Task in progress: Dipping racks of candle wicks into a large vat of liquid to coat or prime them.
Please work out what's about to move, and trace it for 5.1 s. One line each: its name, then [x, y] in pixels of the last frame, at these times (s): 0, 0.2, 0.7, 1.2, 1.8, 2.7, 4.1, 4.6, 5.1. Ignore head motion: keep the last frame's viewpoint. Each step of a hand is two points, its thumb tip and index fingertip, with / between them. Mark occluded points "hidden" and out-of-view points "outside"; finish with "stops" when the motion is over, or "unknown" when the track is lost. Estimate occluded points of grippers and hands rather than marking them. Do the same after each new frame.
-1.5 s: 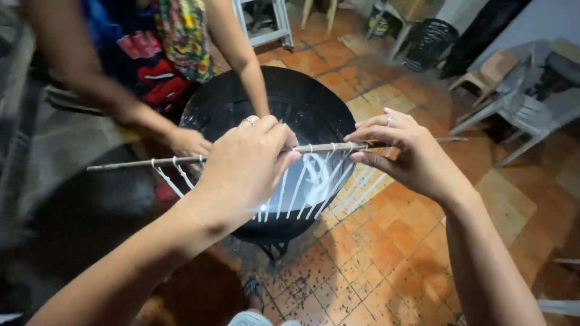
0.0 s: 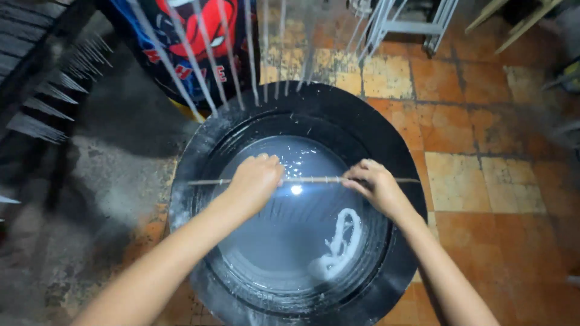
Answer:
wooden rod with hanging white wicks: [304, 180] [304, 168] [291, 202] [291, 208] [307, 174] [339, 177] [290, 210] [293, 193] [311, 175]
left hand: [277, 183]/[275, 179] [280, 163]/[278, 165] [276, 196]/[274, 198] [274, 203]/[273, 207] [280, 169]/[278, 169] [273, 172]/[270, 161] [260, 203]/[260, 207] [257, 188]/[258, 189] [250, 173]/[245, 169]
right hand: [342, 186]/[343, 179] [334, 174]/[337, 171] [314, 209]/[315, 208] [311, 215]/[312, 214] [337, 178]/[336, 179] [419, 194]/[416, 189] [312, 213]/[311, 211] [316, 195]/[319, 195] [363, 186]/[365, 180]

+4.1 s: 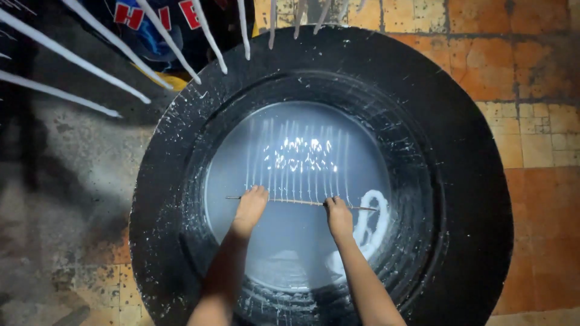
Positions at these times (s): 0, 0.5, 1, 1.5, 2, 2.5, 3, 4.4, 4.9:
wooden rod with hanging white wicks: [300, 202] [304, 188] [363, 271] hidden hidden hidden outside [317, 177] [296, 198]
left hand: [262, 195]/[263, 199] [257, 182]/[258, 183] [236, 274]/[225, 261] unknown
right hand: [328, 206]/[327, 203] [336, 191]/[338, 190] [469, 281]/[481, 277] unknown

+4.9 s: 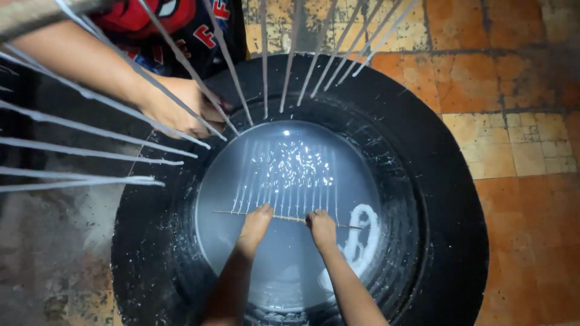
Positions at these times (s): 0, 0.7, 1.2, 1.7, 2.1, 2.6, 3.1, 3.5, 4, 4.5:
wooden rod with hanging white wicks: [287, 218] [288, 217] outside outside hidden hidden outside [350, 320] [305, 207] [296, 218]
left hand: [268, 214]/[268, 217] [271, 213]/[269, 218] [277, 307]/[275, 315] outside unknown
right hand: [306, 223]/[310, 221] [321, 223]/[327, 220] outside outside unknown

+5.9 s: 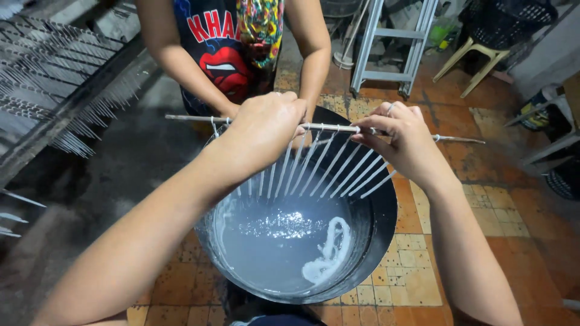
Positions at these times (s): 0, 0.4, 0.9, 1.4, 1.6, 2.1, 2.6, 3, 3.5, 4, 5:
wooden rod with hanging white wicks: [324, 129] [328, 127] [335, 144] [339, 155] [339, 157] [319, 174] [297, 182] [290, 214] [292, 198] [304, 159] [326, 153]
left hand: [303, 132]/[294, 120] [309, 134]/[300, 121] [342, 148]/[330, 142] [345, 157]/[328, 146] [343, 159]/[327, 151] [305, 180]/[302, 172] [286, 179]/[287, 180] [279, 207]/[280, 210] [278, 194]/[281, 196] [297, 160]/[292, 157] [317, 154]/[313, 149]
right hand: [360, 138]/[358, 129] [371, 139]/[368, 130] [374, 155]/[370, 144] [374, 163]/[370, 154] [374, 166]/[368, 156] [338, 176]/[340, 172] [308, 184]/[312, 182] [300, 218]/[303, 216] [306, 199]/[310, 197] [329, 166]/[331, 162] [398, 169]/[398, 159]

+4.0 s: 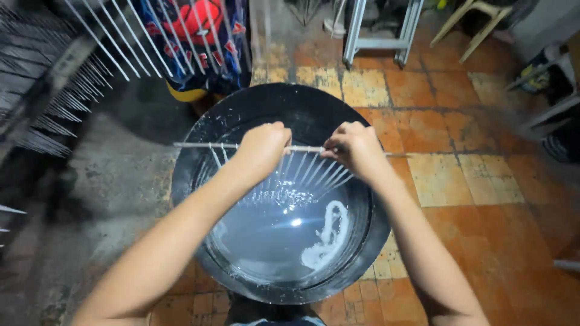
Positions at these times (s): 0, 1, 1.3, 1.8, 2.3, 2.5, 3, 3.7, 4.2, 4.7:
wooden rod with hanging white wicks: [295, 149] [317, 156] [315, 162] [316, 157] [317, 149] [313, 144] [286, 146] [280, 198] [285, 150] [300, 102]
left hand: [287, 151]/[282, 147] [307, 158]/[301, 153] [305, 166]/[300, 155] [292, 176]/[281, 141] [268, 164]/[263, 148] [267, 154]/[261, 144] [261, 152]/[259, 147] [260, 199]/[258, 197] [254, 154]/[250, 150] [255, 112]/[245, 105]
right hand: [324, 155]/[325, 150] [406, 171]/[406, 159] [399, 172]/[397, 161] [395, 166]/[389, 157] [391, 157]/[383, 148] [368, 151]/[363, 142] [313, 150]/[316, 147] [306, 199]/[307, 197] [315, 154]/[319, 149] [353, 106]/[353, 99]

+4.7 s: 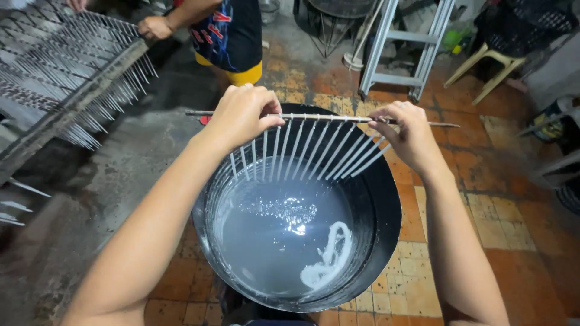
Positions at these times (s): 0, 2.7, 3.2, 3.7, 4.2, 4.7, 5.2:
wooden rod with hanging white wicks: [323, 118] outside outside outside outside outside outside
left hand: [282, 122]/[275, 115] outside outside outside outside outside outside

